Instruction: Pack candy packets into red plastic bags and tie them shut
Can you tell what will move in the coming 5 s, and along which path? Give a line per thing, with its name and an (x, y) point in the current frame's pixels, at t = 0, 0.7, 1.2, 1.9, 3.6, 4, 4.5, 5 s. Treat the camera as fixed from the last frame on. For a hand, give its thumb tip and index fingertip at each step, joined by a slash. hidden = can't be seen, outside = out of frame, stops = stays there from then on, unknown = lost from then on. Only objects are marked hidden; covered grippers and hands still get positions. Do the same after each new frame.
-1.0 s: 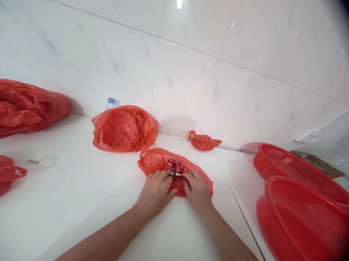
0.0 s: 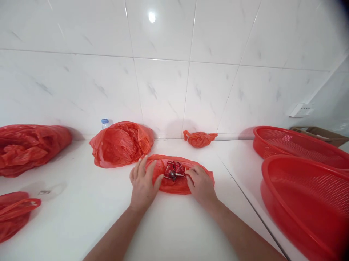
red plastic bag with candy packets: (177, 174) (176, 175) (177, 176) (177, 176) (172, 177) (172, 167) (172, 163) (172, 167)
left hand: (160, 174)/(156, 163) (146, 169)/(142, 164) (144, 169)/(143, 165) (144, 169)/(144, 166) (162, 180)/(162, 170) (154, 163)/(154, 159) (150, 157)/(154, 151) (156, 154)/(159, 153)
right hand: (190, 176)/(185, 175) (212, 179)/(217, 169) (211, 187)/(219, 197) (213, 186)/(224, 196) (183, 181)/(179, 171) (192, 161)/(190, 160) (197, 154)/(191, 150) (188, 151)/(186, 150)

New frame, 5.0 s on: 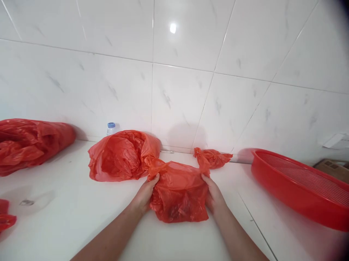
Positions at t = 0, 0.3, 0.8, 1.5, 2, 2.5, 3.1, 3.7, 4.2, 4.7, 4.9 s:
red plastic bag with candy packets: (179, 193) (181, 194) (187, 194) (186, 206) (192, 210) (189, 210) (187, 211) (193, 213) (196, 211) (194, 209) (199, 210)
left hand: (162, 173)/(165, 171) (168, 174)/(168, 172) (175, 172)/(177, 172) (175, 172)/(177, 177) (192, 192)/(183, 168) (181, 177)/(178, 181) (179, 179)/(175, 180) (180, 194)/(187, 195) outside unknown
right hand: (200, 174)/(197, 172) (205, 172)/(198, 171) (203, 171)/(200, 171) (196, 178)/(186, 173) (192, 174)/(192, 184) (203, 171)/(189, 181) (186, 189)/(185, 176) (195, 183)/(190, 177) (194, 179)/(191, 177) (194, 177)/(192, 170) (194, 176)/(191, 171)

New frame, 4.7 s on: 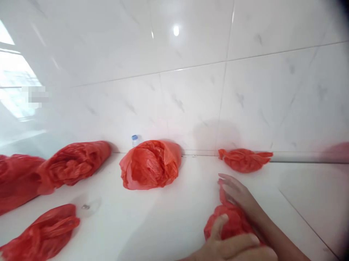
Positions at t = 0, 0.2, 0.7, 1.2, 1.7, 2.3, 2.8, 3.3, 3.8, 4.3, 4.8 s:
red plastic bag with candy packets: (228, 223) (235, 225) (146, 241) (72, 232) stops
wide red plastic bag: hidden hidden hidden hidden hidden hidden hidden hidden hidden (200, 193) (212, 181)

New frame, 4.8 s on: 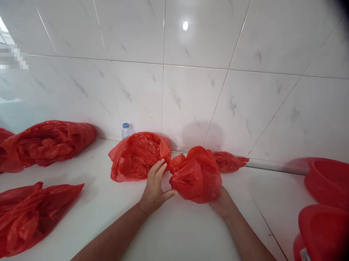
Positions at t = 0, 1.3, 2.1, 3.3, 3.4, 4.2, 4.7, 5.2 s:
wide red plastic bag: (195, 176) (190, 205) (188, 202) (189, 202) (189, 203) (189, 200) (186, 199) (190, 196)
narrow crumpled red plastic bag: hidden (212, 176) (197, 160) (202, 162) (203, 160) (200, 163) (196, 179) (196, 179)
left hand: (178, 191)/(167, 165) (159, 180)/(171, 174) (158, 183)/(166, 184) (159, 185)/(168, 185) (159, 184)/(168, 185) (160, 183)/(167, 183) (158, 189)/(165, 188) (145, 192)/(149, 188)

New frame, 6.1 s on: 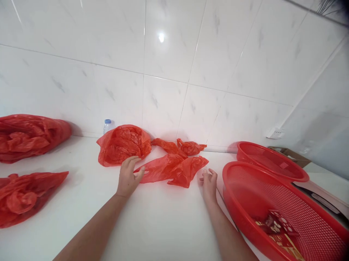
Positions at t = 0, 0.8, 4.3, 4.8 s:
wide red plastic bag: (173, 170) (177, 170) (173, 208) (173, 201)
right hand: (205, 170)/(209, 169) (203, 178)/(202, 174) (175, 190)/(175, 172) (179, 188)/(175, 186)

